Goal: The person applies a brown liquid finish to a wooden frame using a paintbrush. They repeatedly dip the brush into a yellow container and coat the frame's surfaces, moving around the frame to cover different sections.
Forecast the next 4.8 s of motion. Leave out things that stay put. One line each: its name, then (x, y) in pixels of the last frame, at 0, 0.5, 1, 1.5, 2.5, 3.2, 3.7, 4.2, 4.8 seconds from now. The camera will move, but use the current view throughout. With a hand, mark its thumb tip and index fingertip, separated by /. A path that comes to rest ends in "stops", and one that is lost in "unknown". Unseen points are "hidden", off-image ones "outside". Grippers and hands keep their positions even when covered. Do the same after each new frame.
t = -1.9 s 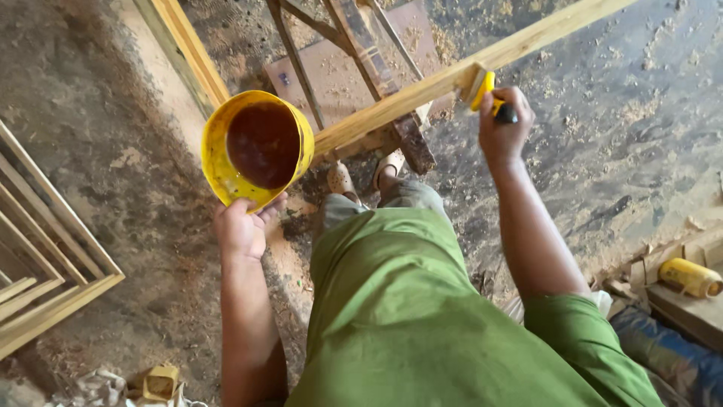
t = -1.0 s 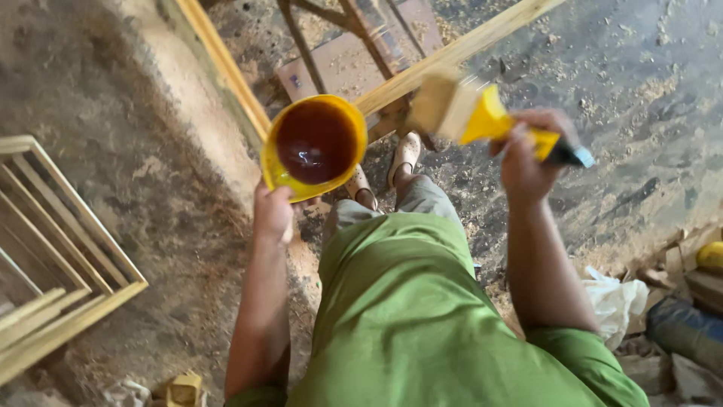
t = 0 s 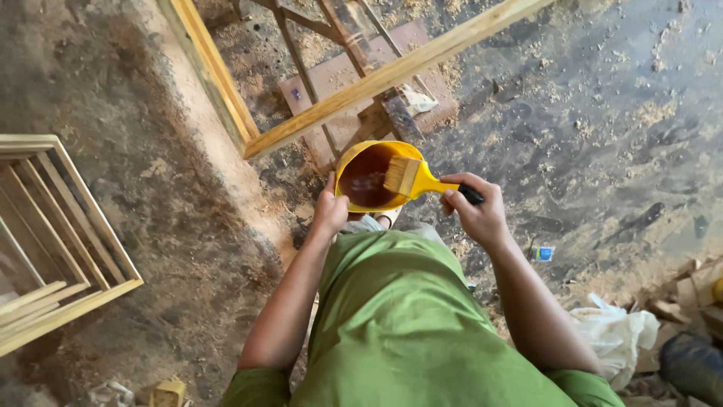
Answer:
yellow plastic container: (377, 175) (403, 157) (399, 162) (335, 183) (271, 205) (255, 221) (241, 232) (236, 234) (240, 227)
yellow paintbrush with black-tipped handle: (427, 181) (476, 169) (445, 169) (379, 178) (316, 201) (303, 165) (295, 176) (384, 131) (329, 151)
left hand: (346, 196)/(343, 168) (371, 179)/(372, 144) (361, 182)/(347, 152) (309, 209)/(314, 183) (249, 228)/(250, 206) (237, 245)/(233, 222) (224, 257)/(229, 242) (221, 259)/(225, 246) (222, 251)/(228, 237)
right hand: (447, 188)/(440, 178) (489, 180)/(488, 169) (444, 176)/(449, 164) (402, 192)/(393, 179) (340, 222)/(341, 209) (323, 179)/(323, 177) (308, 191)/(310, 189) (372, 153)/(371, 151) (346, 172)/(341, 162)

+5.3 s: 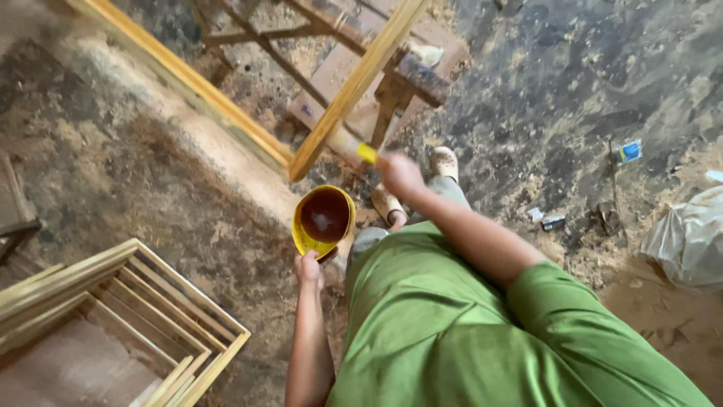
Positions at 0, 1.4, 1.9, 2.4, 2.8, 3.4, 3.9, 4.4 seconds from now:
yellow plastic container: (324, 223) (387, 172) (396, 152) (409, 101) (441, 75) (464, 85) (471, 85) (467, 69)
yellow paintbrush with black-tipped handle: (365, 153) (424, 65) (459, 9) outside (485, 10) outside outside outside
left hand: (317, 248)/(315, 236) (390, 202)/(390, 192) (395, 183)/(387, 169) (403, 135)/(399, 123) (443, 105)/(440, 97) (473, 118)/(466, 111) (476, 120)/(470, 113) (471, 103)/(465, 92)
right hand: (386, 154)/(379, 154) (450, 71)/(455, 84) (470, 28)/(468, 41) outside (497, 4)/outside outside outside outside

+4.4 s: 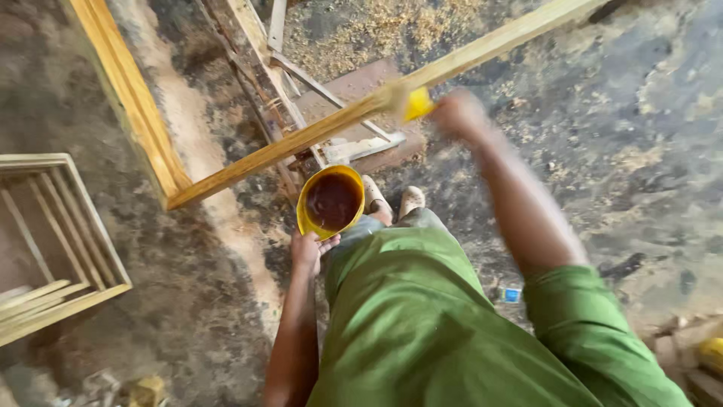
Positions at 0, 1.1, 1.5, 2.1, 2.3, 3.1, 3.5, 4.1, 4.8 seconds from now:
yellow plastic container: (331, 202) (326, 179) (321, 174) (321, 128) (329, 93) (338, 41) (304, 51) (268, 66) (245, 88)
yellow paintbrush with black-tipped handle: (418, 104) (496, 50) (360, 72) (361, 93) (369, 55) outside (397, 6) (365, 91) (325, 98)
left hand: (317, 232)/(322, 219) (302, 206)/(300, 183) (297, 200)/(297, 180) (295, 163)/(293, 139) (302, 135)/(275, 100) (310, 78)/(295, 58) (281, 86)/(264, 62) (255, 97)/(241, 82) (234, 123)/(226, 111)
right hand: (437, 119)/(438, 119) (511, 93)/(518, 65) (389, 116)/(386, 84) (366, 87)/(371, 82) (372, 55)/(375, 46) outside outside (374, 71)/(378, 76) (326, 83)/(334, 84)

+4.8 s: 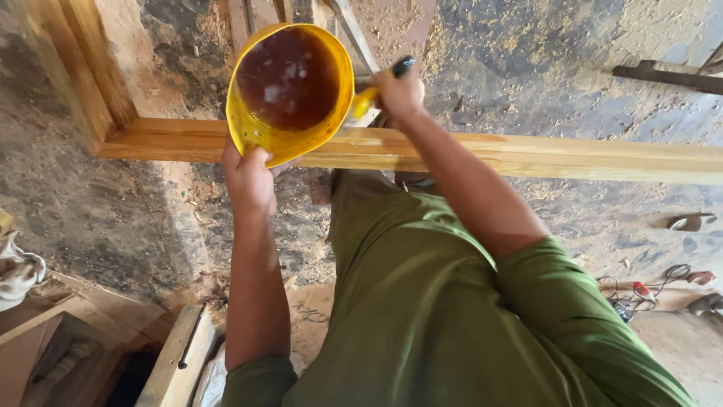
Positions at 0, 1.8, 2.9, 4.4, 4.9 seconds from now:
yellow plastic container: (290, 94) (312, 110) (468, 113) (469, 115) (493, 112)
yellow paintbrush with black-tipped handle: (367, 97) (559, 144) (547, 114) outside (590, 135)
left hand: (264, 151)/(249, 110) (281, 153)/(279, 121) (447, 159)/(443, 130) (449, 162)/(450, 138) (472, 158)/(473, 133)
right hand: (378, 80)/(385, 84) (573, 134)/(575, 125) (556, 94)/(563, 99) outside (612, 112)/(610, 119)

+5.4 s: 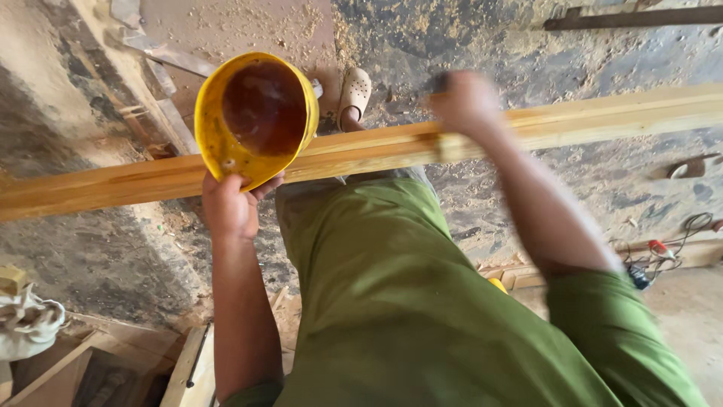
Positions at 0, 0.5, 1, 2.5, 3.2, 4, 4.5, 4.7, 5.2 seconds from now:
yellow plastic container: (256, 120) (259, 114) (229, 123) (470, 60) (477, 70) (508, 63) (506, 65) (488, 74) (495, 78)
yellow paintbrush with black-tipped handle: (447, 127) (603, 104) (383, 132) outside (708, 72) (639, 93) (606, 90) (541, 80) outside
left hand: (241, 169)/(245, 146) (243, 162)/(246, 140) (217, 172)/(219, 145) (445, 106)/(448, 84) (454, 115)/(455, 93) (485, 104)/(489, 82) (479, 108)/(480, 80) (469, 117)/(471, 94) (473, 119)/(473, 97)
right hand: (440, 98)/(458, 98) (630, 78)/(627, 87) (373, 113)/(382, 114) outside (709, 50)/(710, 55) (658, 97)/(659, 90) (603, 98)/(613, 97) (557, 63)/(559, 65) outside

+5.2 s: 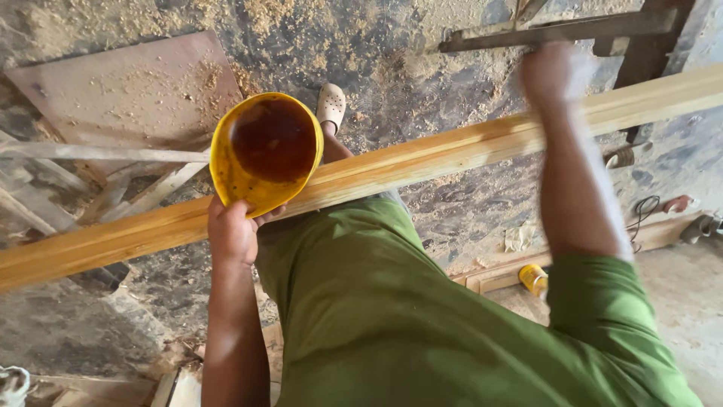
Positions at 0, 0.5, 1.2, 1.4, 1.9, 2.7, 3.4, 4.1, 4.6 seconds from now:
yellow plastic container: (267, 154) (268, 153) (267, 149) (272, 148) (235, 175) (161, 260) (91, 279) (78, 279) (132, 285)
yellow paintbrush with black-tipped handle: (540, 75) (446, 109) (407, 142) (574, 113) (370, 178) (202, 281) (284, 249) (195, 284) (433, 219)
left hand: (247, 195)/(251, 173) (250, 195)/(250, 171) (248, 191)/(252, 169) (252, 189)/(262, 172) (211, 221)/(214, 195) (120, 282)/(83, 244) (68, 313)/(46, 279) (58, 323)/(52, 292) (114, 327)/(113, 298)
right hand: (533, 54)/(547, 63) (445, 82)/(456, 87) (419, 145)/(419, 136) (575, 105)/(583, 101) (381, 175)/(387, 176) (202, 278)/(213, 278) (304, 251)/(305, 257) (205, 291)/(210, 290) (428, 223)/(424, 224)

